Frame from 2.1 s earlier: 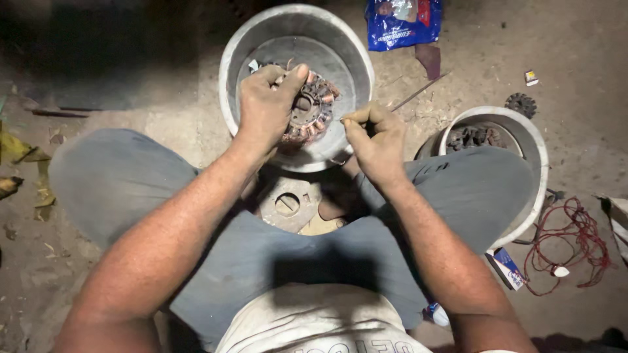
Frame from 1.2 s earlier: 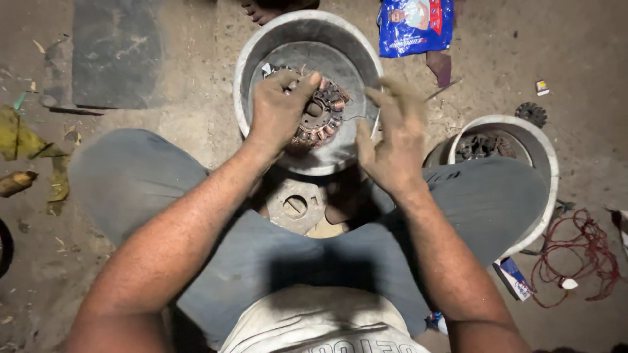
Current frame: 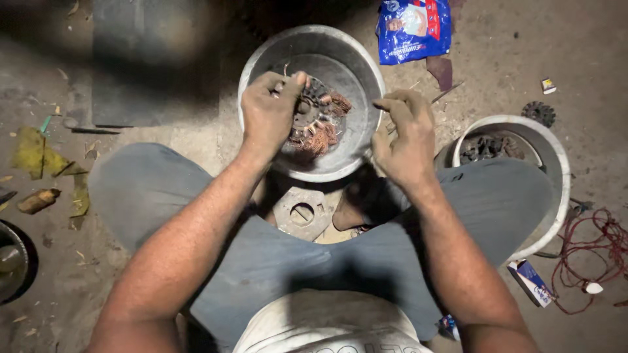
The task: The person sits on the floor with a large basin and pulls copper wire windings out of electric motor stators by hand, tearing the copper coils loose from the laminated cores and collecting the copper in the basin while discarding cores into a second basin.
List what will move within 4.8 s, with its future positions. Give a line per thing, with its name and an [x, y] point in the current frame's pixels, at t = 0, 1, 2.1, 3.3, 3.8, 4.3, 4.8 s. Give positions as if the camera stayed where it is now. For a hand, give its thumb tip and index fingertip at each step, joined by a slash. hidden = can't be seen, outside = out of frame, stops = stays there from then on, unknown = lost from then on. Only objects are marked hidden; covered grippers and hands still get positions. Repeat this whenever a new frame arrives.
copper-wound motor stator: [303, 108] [306, 111] [311, 112] [314, 116] [314, 121] [313, 121] [305, 108]
copper wire strand: hidden [341, 123] [342, 130] [348, 130] [347, 131] [345, 136] [350, 126]
left hand: [301, 78]/[301, 90] [305, 81]/[304, 97] [307, 80]/[311, 92] [315, 85]/[316, 99] [314, 85]/[318, 104] [313, 90]/[316, 100] [294, 74]/[297, 75]
right hand: [386, 131]/[384, 108] [362, 132]/[353, 121] [343, 133]/[343, 128] [354, 134]/[353, 130] [355, 138]/[352, 131] [355, 141]/[352, 136] [359, 131]/[359, 126]

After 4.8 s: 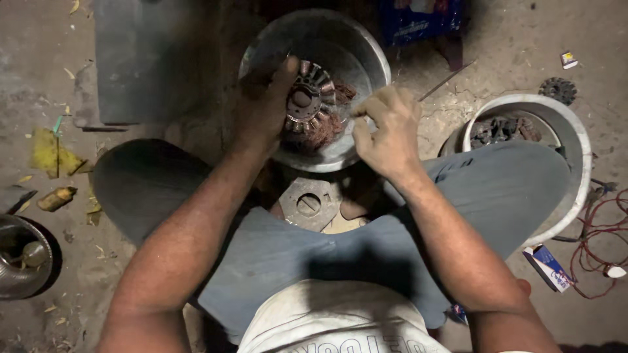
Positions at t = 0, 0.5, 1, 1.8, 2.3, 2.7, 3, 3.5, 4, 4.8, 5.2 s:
copper-wound motor stator: [304, 98] [312, 114] [311, 114] [299, 95] [309, 108] [313, 111] [312, 110] [296, 97] [306, 104] [311, 112] [310, 110]
copper wire strand: [351, 115] [348, 120] [345, 126] [351, 112] [342, 121] [345, 121] [346, 123] [337, 132] [332, 123] [345, 118] [351, 123]
left hand: [290, 63]/[295, 63] [307, 73]/[311, 87] [315, 81]/[308, 89] [285, 58]/[295, 78] [301, 72]/[308, 86] [308, 74]/[314, 88] [314, 75]/[313, 85] [290, 62]/[290, 73] [302, 73]/[302, 79] [305, 76]/[312, 90] [306, 78]/[309, 86]
right hand: [361, 120]/[360, 114] [346, 129]/[352, 122] [351, 127]/[352, 127] [359, 117]/[360, 117] [344, 125]/[343, 119] [349, 125]/[351, 121] [352, 126]/[354, 125] [343, 136]/[345, 136] [338, 132]/[340, 115] [347, 119]/[347, 118] [358, 124]/[359, 126]

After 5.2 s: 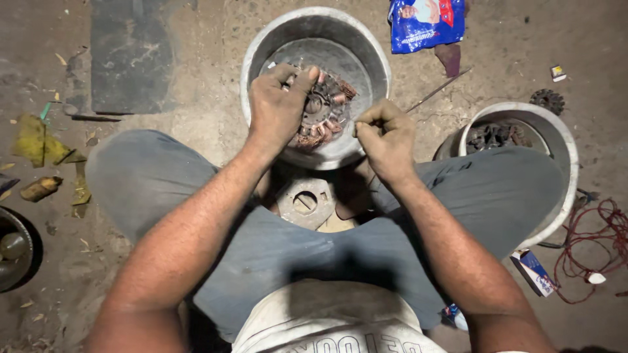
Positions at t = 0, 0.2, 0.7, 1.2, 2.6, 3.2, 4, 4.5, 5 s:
copper-wound motor stator: [314, 105] [307, 101] [305, 96] [313, 102] [314, 106] [305, 101] [303, 97] [312, 111] [312, 107]
copper wire strand: [354, 121] [356, 118] [351, 101] [343, 112] [348, 116] [359, 100] [352, 116] [345, 116] [348, 129]
left hand: [312, 73]/[314, 81] [309, 65]/[302, 68] [294, 59]/[302, 73] [310, 68]/[315, 84] [312, 74]/[313, 85] [301, 66]/[305, 81] [293, 62]/[298, 76] [311, 77]/[315, 92] [310, 75]/[312, 83]
right hand: [361, 122]/[362, 124] [366, 124]/[367, 125] [362, 122]/[362, 102] [349, 119]/[347, 119] [353, 118]/[355, 116] [372, 112]/[373, 98] [357, 118]/[361, 116] [351, 119]/[350, 113] [358, 133]/[362, 131]

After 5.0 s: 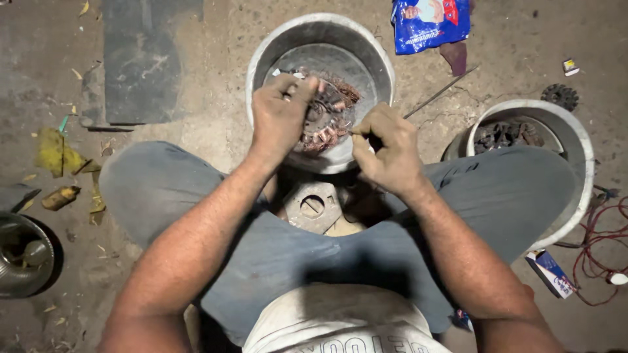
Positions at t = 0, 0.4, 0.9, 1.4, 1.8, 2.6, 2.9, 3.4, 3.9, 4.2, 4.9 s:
copper wire strand: [350, 133] [354, 120] [349, 130] [343, 119] [349, 128] [342, 121] [350, 125] [349, 129] [355, 111] [347, 119] [352, 108]
left hand: [311, 82]/[314, 89] [312, 83]/[317, 95] [312, 81]/[312, 91] [303, 80]/[310, 91] [317, 84]/[316, 94] [304, 79]/[313, 92] [315, 87]/[316, 101] [317, 85]/[318, 95] [309, 77]/[314, 92] [312, 81]/[316, 95] [299, 77]/[308, 91]
right hand: [361, 137]/[365, 135] [362, 126]/[362, 114] [358, 135]/[358, 131] [346, 131]/[348, 111] [357, 131]/[355, 126] [344, 132]/[346, 121] [354, 129]/[359, 127] [358, 133]/[360, 132] [367, 122]/[367, 103] [354, 124]/[352, 115] [363, 127]/[364, 106]

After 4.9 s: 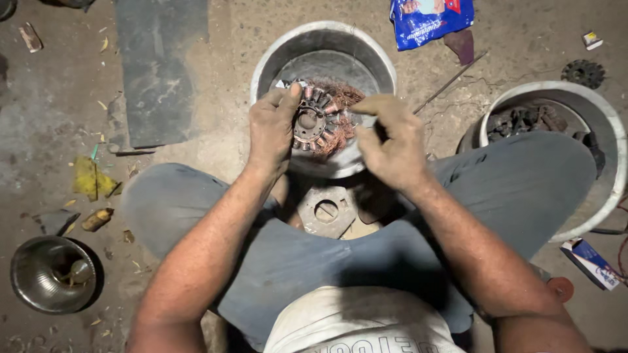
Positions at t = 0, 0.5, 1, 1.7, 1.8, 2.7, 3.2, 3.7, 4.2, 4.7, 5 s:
copper-wound motor stator: [309, 121] [321, 124] [300, 107] [310, 112] [309, 111] [312, 117] [322, 123] [321, 119] [326, 121] [308, 115] [316, 120]
copper wire strand: [349, 113] [352, 129] [326, 164] [330, 165] [329, 166] [331, 179] [324, 118] [354, 109] [363, 104] [380, 102] [359, 109]
left hand: [296, 88]/[307, 100] [316, 94]/[319, 105] [288, 80]/[295, 89] [298, 82]/[304, 90] [299, 82]/[303, 88] [294, 86]/[304, 96] [321, 97]/[322, 103] [308, 92]/[315, 98] [319, 97]/[321, 101] [294, 83]/[301, 96] [307, 89]/[311, 100]
right hand: [362, 130]/[361, 110] [359, 132]/[359, 126] [335, 170]/[331, 164] [340, 146]/[342, 125] [339, 149]/[337, 134] [354, 135]/[353, 124] [332, 125]/[344, 113] [357, 110]/[360, 112] [366, 102]/[364, 104] [385, 94]/[388, 94] [366, 114]/[362, 100]

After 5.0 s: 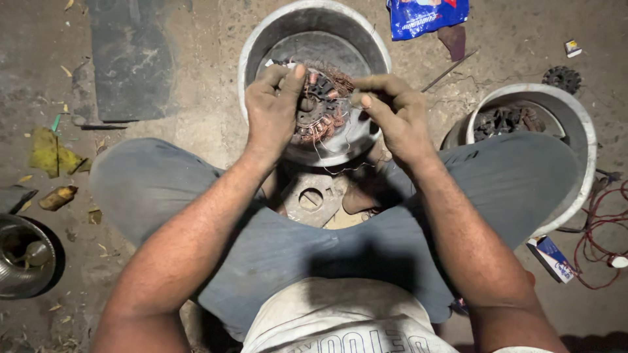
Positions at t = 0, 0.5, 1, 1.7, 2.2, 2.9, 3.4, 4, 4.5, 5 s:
copper-wound motor stator: [309, 104] [309, 106] [308, 106] [305, 103] [309, 107] [296, 92] [306, 105] [295, 94] [306, 106] [303, 103]
copper wire strand: [355, 96] [350, 109] [366, 92] [362, 93] [347, 109] [363, 102] [336, 110] [364, 96] [338, 108] [357, 97]
left hand: [302, 70]/[305, 82] [312, 77]/[310, 85] [308, 68]/[309, 81] [303, 66]/[304, 77] [310, 70]/[310, 81] [288, 53]/[294, 67] [304, 69]/[305, 78] [289, 45]/[292, 65] [304, 67]/[305, 81] [298, 67]/[300, 80]
right hand: [363, 101]/[359, 87] [361, 117]/[355, 113] [383, 93]/[376, 91] [383, 105]/[379, 88] [354, 106]/[348, 104] [380, 99]/[375, 99] [346, 120]/[341, 101] [376, 95]/[372, 98] [345, 115]/[338, 96] [375, 99]/[370, 100]

